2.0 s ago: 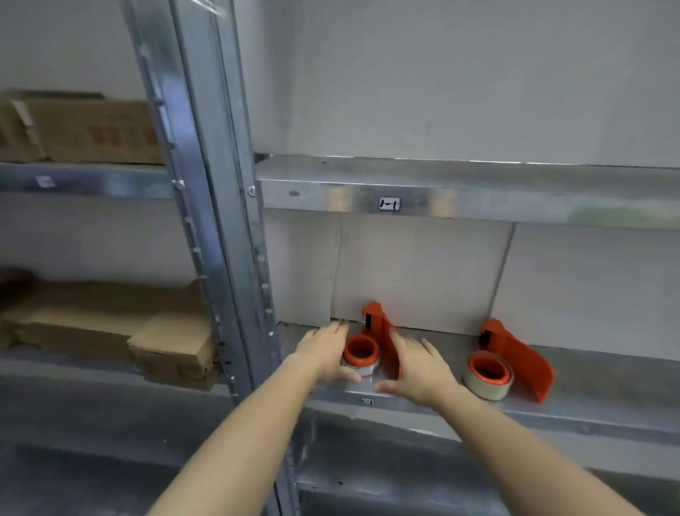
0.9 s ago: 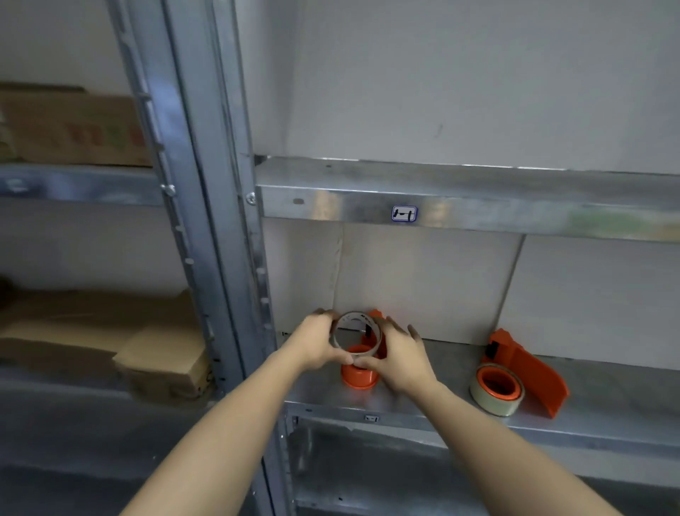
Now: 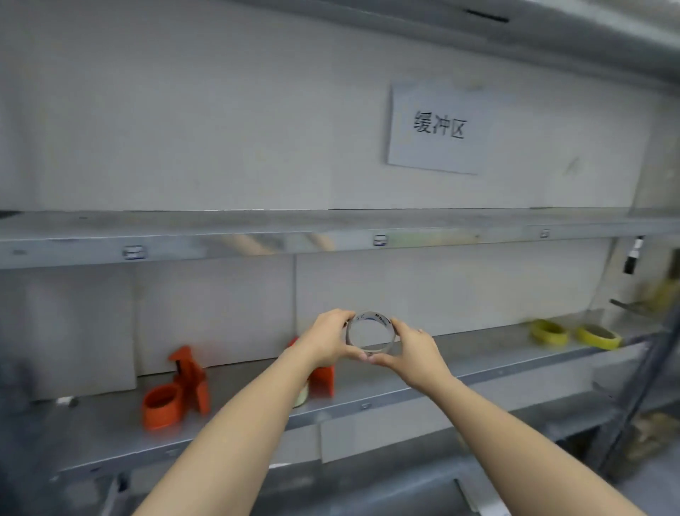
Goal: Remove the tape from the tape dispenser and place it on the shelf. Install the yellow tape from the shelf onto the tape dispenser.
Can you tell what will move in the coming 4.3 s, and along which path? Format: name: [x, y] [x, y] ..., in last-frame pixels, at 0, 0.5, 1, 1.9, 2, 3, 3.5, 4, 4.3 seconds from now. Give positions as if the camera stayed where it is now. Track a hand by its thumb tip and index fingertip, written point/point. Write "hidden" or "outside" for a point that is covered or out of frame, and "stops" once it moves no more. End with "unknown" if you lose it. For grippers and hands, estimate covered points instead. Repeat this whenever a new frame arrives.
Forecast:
thin white tape roll: [370, 334] [498, 328] [516, 314] [491, 344] [490, 346] stops
yellow tape roll: [549, 333] [549, 333] [549, 333] [549, 333] [549, 333] [549, 333] [548, 331] [536, 313] [513, 317]
left hand: [368, 359]/[358, 319] [506, 345]/[491, 321] [524, 326]/[506, 308] [513, 352]/[491, 339] [512, 353]/[491, 342] [558, 339]/[526, 316] [560, 343]/[531, 322] [544, 329]/[520, 308] [527, 316]/[490, 310]
right hand: [363, 354]/[380, 323] [507, 342]/[513, 320] [522, 322]/[527, 307] [506, 349]/[495, 334] [505, 351]/[493, 334] [558, 331]/[557, 309] [561, 335]/[552, 327] [553, 321]/[542, 308] [532, 328]/[518, 310]

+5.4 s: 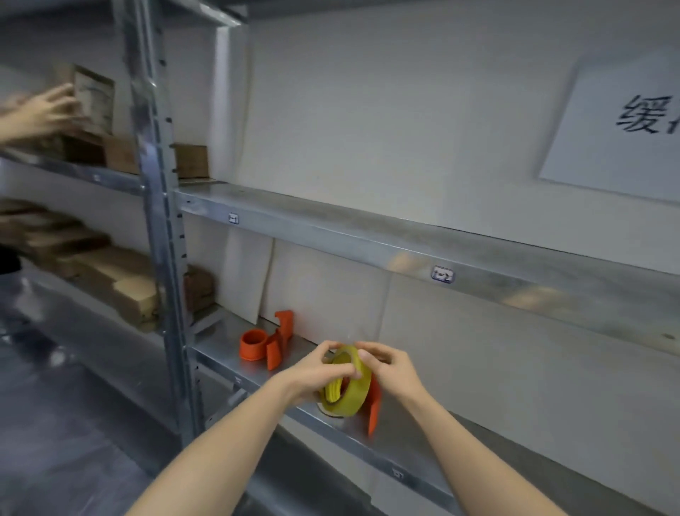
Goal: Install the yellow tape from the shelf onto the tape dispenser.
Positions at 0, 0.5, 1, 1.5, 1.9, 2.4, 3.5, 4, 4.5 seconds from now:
yellow tape roll: [344, 381] [259, 352] [245, 355] [246, 355] [249, 341] [254, 329] [252, 346] [253, 357] [241, 357]
orange tape dispenser: [269, 343] [269, 343] [269, 343] [270, 339] [282, 351] [277, 351] [276, 367] [277, 371] [273, 364]
left hand: [360, 377]/[348, 351] [251, 361]/[274, 325] [230, 373]/[256, 330] [236, 357]/[247, 319] [248, 355]/[261, 332] [238, 354]/[260, 332] [255, 338]/[266, 324] [253, 337]/[260, 321] [234, 354]/[257, 321]
right hand: [362, 361]/[357, 353] [273, 324]/[279, 304] [245, 337]/[266, 311] [245, 339]/[265, 315] [250, 328]/[270, 307] [253, 320]/[267, 301] [268, 318]/[280, 304] [266, 329]/[288, 321] [273, 334]/[289, 316]

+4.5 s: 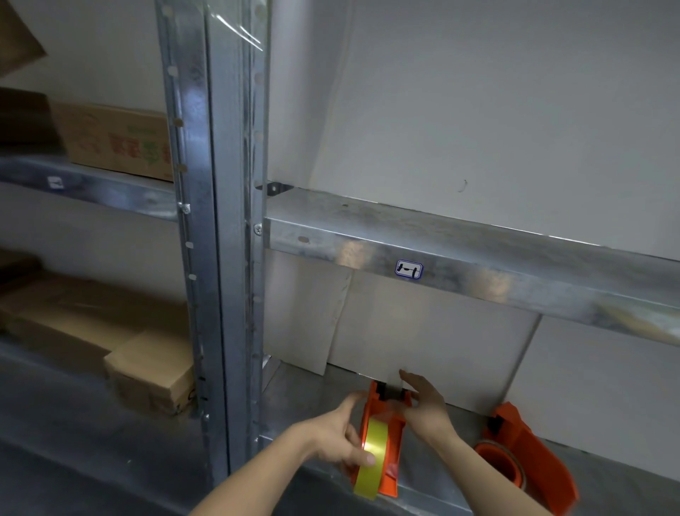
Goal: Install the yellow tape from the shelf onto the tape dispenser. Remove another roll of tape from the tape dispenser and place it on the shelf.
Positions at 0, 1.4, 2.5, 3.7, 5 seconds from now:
yellow tape roll: [372, 456] [369, 463] [362, 463] [357, 437] [368, 426]
orange tape dispenser: [382, 438] [381, 441] [379, 439] [374, 417] [384, 410]
left hand: [376, 463]/[365, 389] [368, 479]/[366, 390] [358, 482]/[361, 393] [334, 461]/[339, 411] [445, 472]/[443, 410]
right hand: [393, 405]/[400, 371] [386, 378]/[392, 361] [398, 363]/[395, 364] [368, 414]/[406, 358] [461, 458]/[509, 413]

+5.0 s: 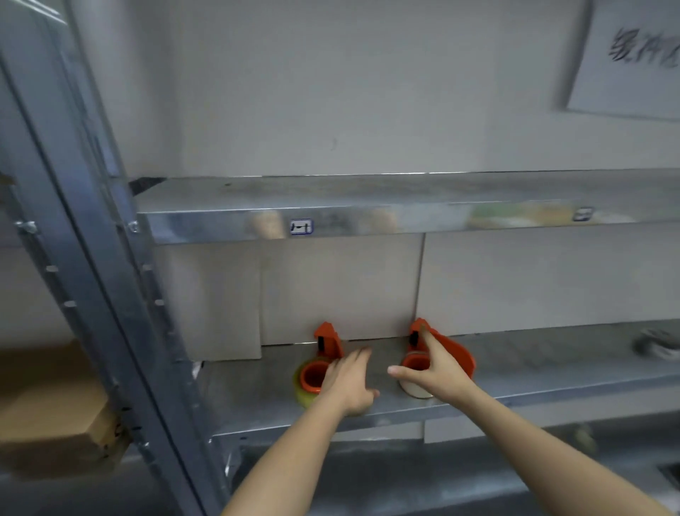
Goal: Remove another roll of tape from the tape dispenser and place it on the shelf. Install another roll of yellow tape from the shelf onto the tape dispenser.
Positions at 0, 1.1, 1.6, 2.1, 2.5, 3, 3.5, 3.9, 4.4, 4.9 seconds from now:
beige tape roll: [418, 378] [410, 348] [538, 303] outside outside outside stops
left hand: [380, 387]/[367, 342] [421, 370]/[400, 342] [551, 325]/[518, 292] outside outside outside outside outside outside outside
right hand: [384, 369]/[413, 323] [407, 365]/[419, 330] [541, 317]/[545, 289] outside outside outside outside outside outside outside

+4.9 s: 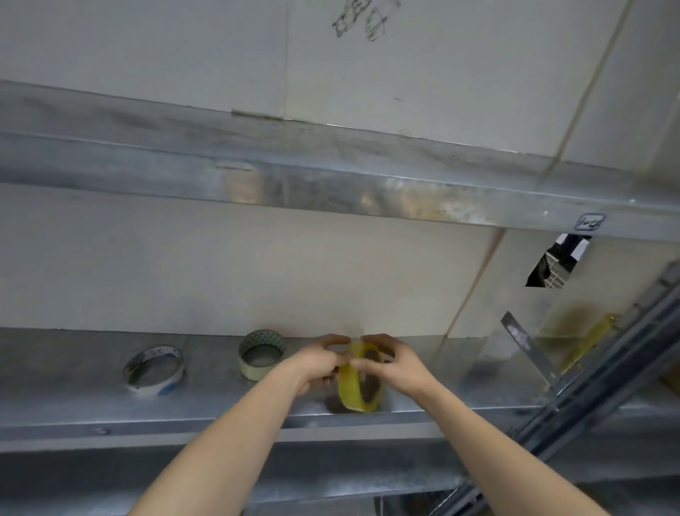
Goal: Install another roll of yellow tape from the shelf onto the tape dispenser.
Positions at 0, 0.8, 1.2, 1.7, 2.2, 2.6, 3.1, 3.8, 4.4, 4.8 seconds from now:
yellow tape roll: [360, 377] [347, 391] [209, 394] outside outside outside outside outside outside outside
left hand: [351, 355]/[352, 343] [354, 400]/[340, 345] [214, 384]/[218, 348] outside outside outside outside outside outside outside
right hand: [351, 365]/[360, 342] [353, 336]/[349, 338] [219, 327]/[213, 332] outside outside outside outside outside outside outside

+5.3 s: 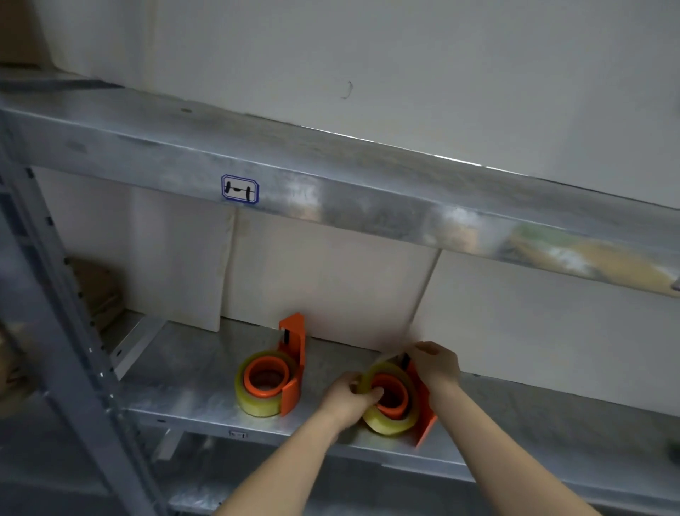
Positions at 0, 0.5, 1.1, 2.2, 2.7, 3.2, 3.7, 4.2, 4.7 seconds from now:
yellow tape roll: [389, 399] [397, 412] [407, 414] [423, 435] [433, 442] [430, 442] [430, 441] [426, 441] [418, 437]
orange tape dispenser: [409, 396] [412, 399] [421, 401] [436, 405] [443, 405] [438, 404] [436, 403] stops
left hand: [383, 390]/[366, 378] [390, 406]/[376, 399] [399, 418]/[391, 401] [436, 428]/[438, 380] [445, 446]/[442, 381] [440, 444]/[434, 375] [441, 443]/[434, 375] [435, 440]/[421, 362] [423, 439]/[416, 369]
right hand: [409, 349]/[409, 348] [405, 346]/[407, 349] [416, 348]/[418, 351] [460, 350]/[460, 356] [458, 346]/[459, 350] [444, 337]/[444, 340] [436, 334]/[435, 336] [429, 335]/[428, 336] [420, 336]/[428, 332]

